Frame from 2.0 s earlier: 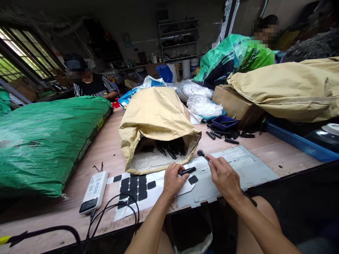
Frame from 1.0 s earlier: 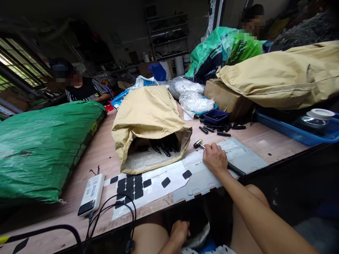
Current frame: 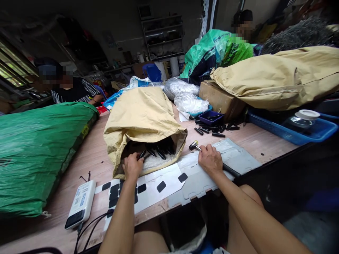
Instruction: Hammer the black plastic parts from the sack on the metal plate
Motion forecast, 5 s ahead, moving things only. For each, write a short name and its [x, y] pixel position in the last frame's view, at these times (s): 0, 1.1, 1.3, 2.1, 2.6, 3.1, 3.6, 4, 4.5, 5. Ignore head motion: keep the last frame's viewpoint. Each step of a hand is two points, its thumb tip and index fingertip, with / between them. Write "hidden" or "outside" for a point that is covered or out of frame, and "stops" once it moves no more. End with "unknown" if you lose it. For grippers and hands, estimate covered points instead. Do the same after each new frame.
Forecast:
small hammer with black handle: [211, 158] [193, 181] [192, 182] [209, 157] [209, 156] [210, 156] [209, 156] [209, 156] [209, 156] [198, 178]
black plastic part: [140, 155] [172, 171] [171, 171] [173, 171] [178, 181] hidden hidden hidden hidden hidden
black plastic part: hidden [139, 157] [139, 157] [139, 157] [139, 157] [139, 157] [139, 157] [141, 157] [173, 170] [173, 170]
left hand: [143, 158]/[142, 156] [175, 173]/[174, 170] [175, 173]/[174, 170] [174, 173]/[174, 169] [176, 187]/[178, 185] unknown
right hand: [201, 151]/[201, 150] [185, 174]/[178, 164] [185, 175]/[177, 167] [199, 150]/[197, 146] [199, 150]/[199, 148] [199, 150]/[199, 148] [199, 150]/[199, 148] [198, 150]/[199, 148] [199, 150]/[199, 148] [191, 170]/[186, 162]

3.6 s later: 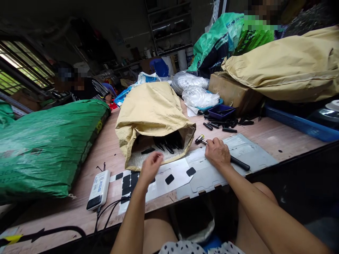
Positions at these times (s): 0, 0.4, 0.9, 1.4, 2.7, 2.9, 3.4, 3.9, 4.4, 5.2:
small hammer with black handle: [219, 152] [218, 151] [219, 152] [207, 173] [218, 155] stops
black plastic part: [148, 151] [150, 151] [181, 164] [181, 164] [181, 165] [181, 165] [213, 226] hidden hidden hidden
black plastic part: [159, 146] [159, 146] [159, 146] [159, 146] [159, 146] [159, 146] [159, 146] [159, 146] [159, 146] [181, 164]
left hand: [165, 160]/[165, 162] [153, 154]/[151, 152] [184, 166]/[182, 162] [183, 168]/[182, 164] [183, 168]/[181, 164] [183, 167]/[182, 164] [214, 226]/[211, 219] [205, 214]/[205, 224] [158, 143]/[158, 146] [183, 166]/[181, 164]
right hand: [207, 145]/[208, 144] [207, 146]/[208, 143] [207, 145]/[208, 143] [200, 165]/[194, 157] [207, 147]/[205, 143] stops

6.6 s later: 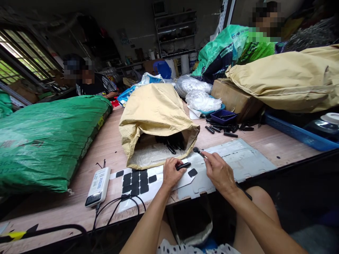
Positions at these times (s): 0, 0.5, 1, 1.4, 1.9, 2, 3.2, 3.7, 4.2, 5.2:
small hammer with black handle: [215, 166] [217, 160] stops
black plastic part: [183, 166] [183, 166] [183, 166] [183, 165] [183, 163] [183, 163] [183, 163] [205, 224] hidden hidden
black plastic part: [172, 150] [172, 150] [172, 150] [172, 150] [172, 150] [172, 150] [172, 150] [172, 150] [172, 150] [187, 163]
left hand: [184, 169]/[183, 165] [184, 169]/[183, 166] [184, 168]/[184, 166] [184, 166]/[184, 166] [180, 161]/[182, 168] [180, 161]/[181, 168] [181, 162]/[182, 167] [206, 232]/[205, 225] unknown
right hand: [207, 160]/[202, 152] [205, 151]/[203, 147] stops

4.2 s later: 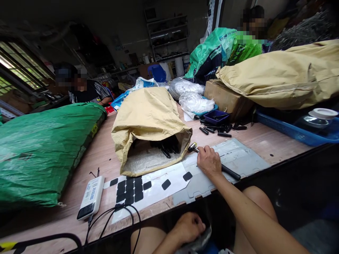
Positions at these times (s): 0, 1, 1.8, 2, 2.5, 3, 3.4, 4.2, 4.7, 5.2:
small hammer with black handle: [211, 161] [211, 161] [199, 178] [197, 181] [207, 173] [214, 159] stops
black plastic part: [166, 153] [182, 167] [179, 169] [180, 167] [181, 168] [181, 167] [207, 223] hidden hidden hidden
right hand: [200, 153]/[199, 150] [199, 153]/[199, 151] [191, 170]/[185, 161] [189, 174]/[182, 166] [200, 164]/[194, 156] [202, 151]/[201, 147] stops

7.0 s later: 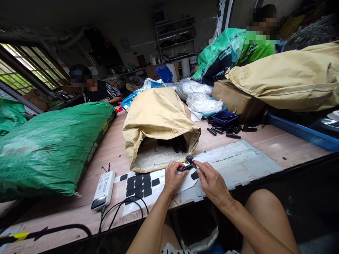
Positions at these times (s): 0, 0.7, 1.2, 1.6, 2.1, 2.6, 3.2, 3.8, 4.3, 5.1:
small hammer with black handle: [208, 177] [211, 183] [222, 160] [222, 160] [222, 159] [223, 159] [223, 159] [226, 163] [204, 186] [226, 157]
black plastic part: hidden hidden hidden hidden hidden hidden [174, 158] [186, 169] stops
left hand: [186, 171]/[185, 168] [186, 171]/[185, 168] [188, 171]/[185, 167] [188, 176]/[188, 173] [199, 222]/[201, 235] [196, 171]/[195, 173] [176, 161]/[174, 162] [186, 172]/[186, 168] stops
right hand: [200, 169]/[193, 161] [201, 172]/[194, 163] [212, 152]/[209, 148] [212, 151]/[210, 148] [212, 151]/[211, 149] [212, 152]/[211, 149] [212, 152]/[211, 149] [215, 154]/[212, 149] [195, 175]/[187, 167] [214, 149]/[211, 145]

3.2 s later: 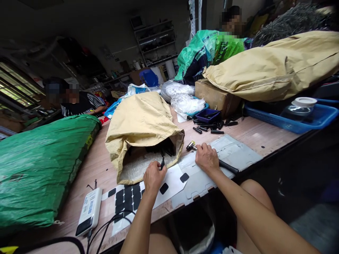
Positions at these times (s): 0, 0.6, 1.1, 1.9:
small hammer with black handle: [209, 157] [212, 160] [191, 188] [212, 155]
black plastic part: [162, 164] [175, 173] stops
left hand: [164, 167]/[163, 168] [175, 176]/[175, 172] stops
right hand: [198, 151]/[198, 149] [201, 153]/[198, 148] [182, 178]/[175, 171] [200, 148]/[197, 144]

